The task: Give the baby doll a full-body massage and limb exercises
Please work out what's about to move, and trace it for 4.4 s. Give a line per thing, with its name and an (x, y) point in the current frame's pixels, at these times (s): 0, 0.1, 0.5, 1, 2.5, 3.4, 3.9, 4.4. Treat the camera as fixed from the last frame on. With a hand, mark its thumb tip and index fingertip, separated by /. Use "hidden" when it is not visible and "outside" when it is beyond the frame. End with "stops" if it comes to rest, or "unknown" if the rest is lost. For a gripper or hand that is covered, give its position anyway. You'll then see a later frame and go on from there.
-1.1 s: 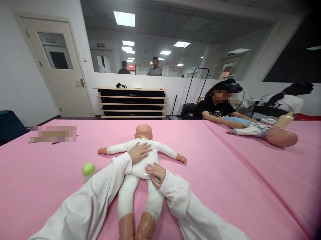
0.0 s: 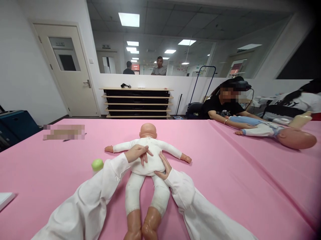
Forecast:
left hand: (149, 146)/(153, 156) (150, 138)/(154, 143) (156, 154)/(158, 148) (155, 170)/(160, 160) (140, 200)/(148, 200) (139, 192)/(143, 179) (140, 206)/(148, 200) (139, 204)/(147, 191)

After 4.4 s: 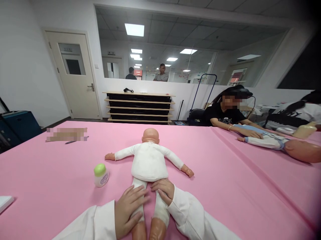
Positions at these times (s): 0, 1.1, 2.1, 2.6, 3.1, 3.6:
left hand: (142, 215)/(150, 201) (142, 209)/(148, 205) (140, 208)/(147, 203) (139, 209)/(147, 203) (136, 215)/(141, 216) (141, 219)/(147, 206)

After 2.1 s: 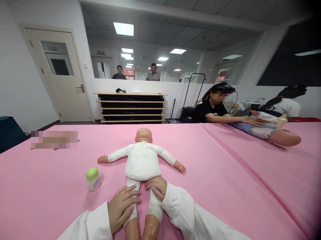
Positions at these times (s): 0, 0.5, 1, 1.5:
left hand: (134, 207)/(141, 201) (134, 208)/(141, 201) (130, 213)/(135, 214) (136, 216)/(141, 203)

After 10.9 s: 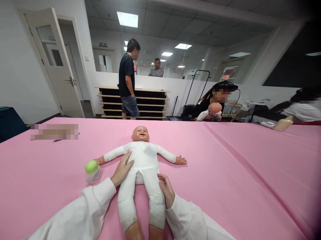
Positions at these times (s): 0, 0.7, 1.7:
right hand: (159, 178)/(157, 174) (154, 161)/(152, 157) (154, 161)/(154, 157)

